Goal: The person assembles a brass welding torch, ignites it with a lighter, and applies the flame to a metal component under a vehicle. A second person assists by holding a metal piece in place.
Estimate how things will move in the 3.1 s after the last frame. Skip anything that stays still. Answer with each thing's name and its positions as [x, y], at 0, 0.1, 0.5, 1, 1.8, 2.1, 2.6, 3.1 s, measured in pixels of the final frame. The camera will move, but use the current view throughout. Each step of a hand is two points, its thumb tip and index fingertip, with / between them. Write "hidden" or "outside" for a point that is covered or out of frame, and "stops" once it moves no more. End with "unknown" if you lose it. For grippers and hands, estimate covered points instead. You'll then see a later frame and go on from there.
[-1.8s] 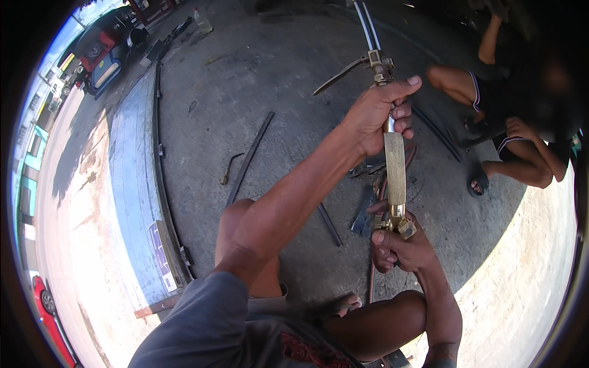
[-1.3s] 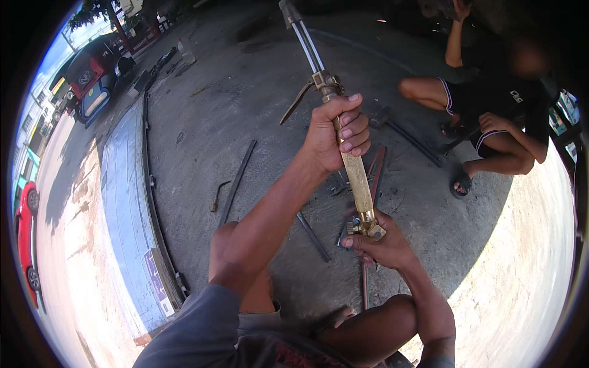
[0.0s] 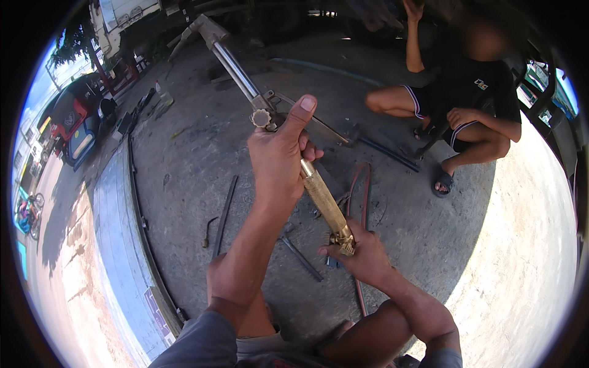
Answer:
brass welding torch: [287, 147] [293, 143] [297, 144] [295, 147] [293, 157] [295, 161] [321, 199] [296, 174]
left hand: [311, 98]/[304, 119] [316, 103]/[309, 121] [304, 111]/[306, 137] [323, 119]/[315, 145] [315, 134]/[303, 151] [301, 134]/[289, 159] [309, 135]/[314, 157] [293, 137]/[296, 150]
right hand: [321, 251]/[335, 229] [316, 258]/[329, 234] [334, 287]/[310, 261] [319, 260]/[326, 231] [310, 270]/[306, 243] [324, 277]/[296, 256] [326, 258]/[325, 232] [322, 257]/[325, 234]

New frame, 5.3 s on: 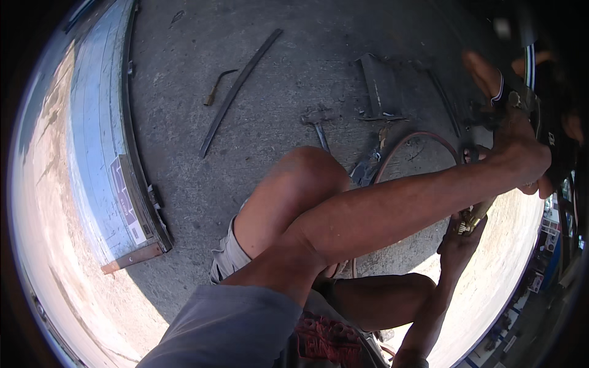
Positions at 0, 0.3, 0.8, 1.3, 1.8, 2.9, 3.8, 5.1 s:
brass welding torch: [506, 143] [478, 115] [450, 105] [409, 119] [413, 117] [398, 150] [393, 218] [394, 186]
left hand: [528, 145]/[517, 122] [506, 107]/[500, 100] [455, 85]/[445, 77] [428, 118]/[420, 108] [427, 131]/[414, 114] [415, 177]/[399, 143] [399, 254]/[407, 207] [408, 217]/[404, 171]
right hand: [455, 213]/[472, 202] [413, 223]/[451, 187] [421, 234]/[444, 198] [395, 220]/[395, 220] [363, 251]/[370, 247] [375, 225]/[376, 222] [416, 237]/[402, 233] [394, 285]/[415, 272]

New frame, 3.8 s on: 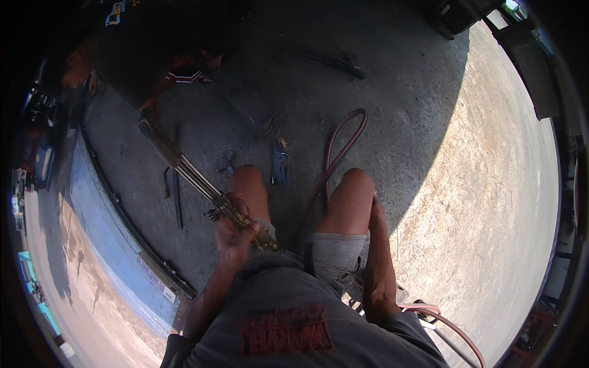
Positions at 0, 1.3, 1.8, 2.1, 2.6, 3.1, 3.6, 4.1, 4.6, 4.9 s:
brass welding torch: [227, 209] [224, 189] [277, 154] [292, 146] [353, 171] [328, 170] [311, 164] [301, 162] [297, 159] [321, 152]
red lighter: hidden hidden hidden hidden hidden hidden [108, 116] [108, 116] [142, 127] [172, 137]
left hand: [256, 227]/[242, 195] [247, 200]/[235, 174] [273, 181]/[269, 152] [224, 193]/[224, 186] [227, 236]/[230, 235] [232, 235]/[228, 243] [228, 247]/[226, 248] [114, 149]/[81, 149] [113, 124]/[110, 106] [180, 144]/[172, 138]
right hand: [374, 195]/[363, 198] [324, 251]/[343, 231] [275, 193]/[272, 187] [319, 171]/[285, 164] [394, 215]/[329, 187] [374, 184]/[316, 183] [359, 181]/[302, 181] [354, 177]/[291, 180] [354, 182]/[286, 178] [372, 182]/[306, 167]

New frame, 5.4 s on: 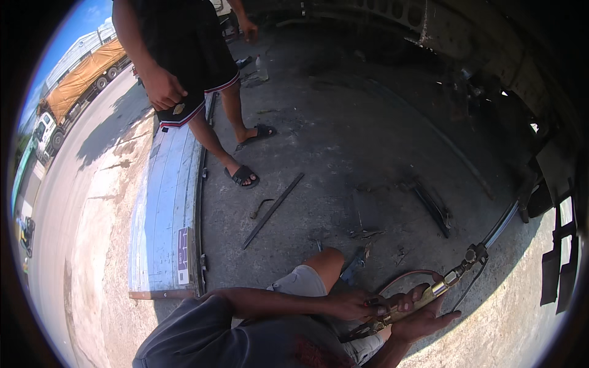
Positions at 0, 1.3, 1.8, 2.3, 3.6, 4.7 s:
brass welding torch: [453, 276] [404, 279] [397, 273] [401, 271] [401, 269] [398, 267]
red lighter: hidden [362, 182] [393, 157] [397, 154] [405, 165] [406, 156]
left hand: [383, 310]/[383, 310] [362, 199]/[356, 187] [392, 166]/[387, 159] [397, 161]/[391, 152] [422, 171]/[403, 172] [425, 160]/[407, 159]
right hand: [461, 312]/[440, 273] [428, 314]/[392, 282] [413, 303]/[382, 279] [417, 303]/[385, 275] [415, 298]/[381, 281] [416, 296]/[384, 272]

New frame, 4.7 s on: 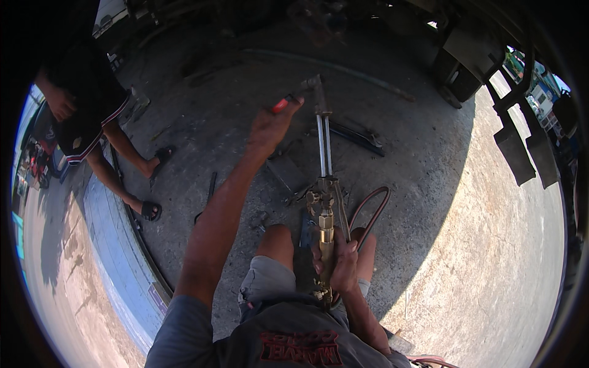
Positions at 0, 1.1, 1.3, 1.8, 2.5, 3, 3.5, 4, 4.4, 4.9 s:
brass welding torch: [326, 219] [342, 203] [340, 203] [328, 220] [324, 227] [326, 227] [325, 228] [323, 226] [325, 222] [337, 211]
red lighter: [281, 106] [310, 263] [306, 245] [295, 192] [278, 110] [281, 113] [283, 116] [278, 111] [293, 212] [293, 276]
left hand: [300, 100]/[287, 108] [324, 266]/[329, 264] [325, 272]/[330, 264] [315, 274]/[318, 278] [289, 115]/[280, 117] [302, 107]/[286, 119] [305, 120]/[290, 133] [294, 105]/[284, 127] [307, 224]/[295, 225] [313, 274]/[320, 278]
right hand: [359, 241]/[317, 230] [377, 221]/[334, 210] [374, 220]/[333, 210] [367, 239]/[320, 229] [362, 248]/[314, 236] [362, 250]/[315, 236] [363, 249]/[315, 236] [362, 248]/[313, 236] [362, 243]/[313, 231] [376, 236]/[323, 223]

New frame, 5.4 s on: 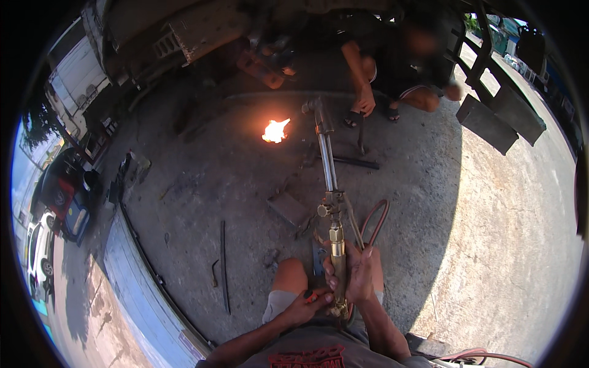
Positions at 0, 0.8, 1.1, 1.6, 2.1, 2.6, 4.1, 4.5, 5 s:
brass welding torch: [336, 230] [361, 212] [373, 187] [360, 195] [358, 188] [351, 162] [321, 122] [318, 127] [321, 129]
red lighter: [312, 297] [337, 200] [340, 294] [339, 294] [315, 263] [313, 245] [304, 216] [301, 213] [292, 210]
left hand: [330, 295]/[337, 295] [353, 184]/[341, 186] [356, 278]/[343, 267] [351, 285]/[332, 280] [337, 262]/[344, 269] [339, 244]/[344, 253] [321, 210]/[338, 213] [319, 207]/[333, 212] [310, 204]/[322, 206]
right hand: [376, 245]/[326, 244] [391, 226]/[347, 223] [405, 204]/[357, 202] [391, 208]/[348, 211] [396, 206]/[347, 204] [394, 179]/[340, 179] [354, 129]/[318, 143] [350, 138]/[320, 163] [347, 139]/[316, 162]

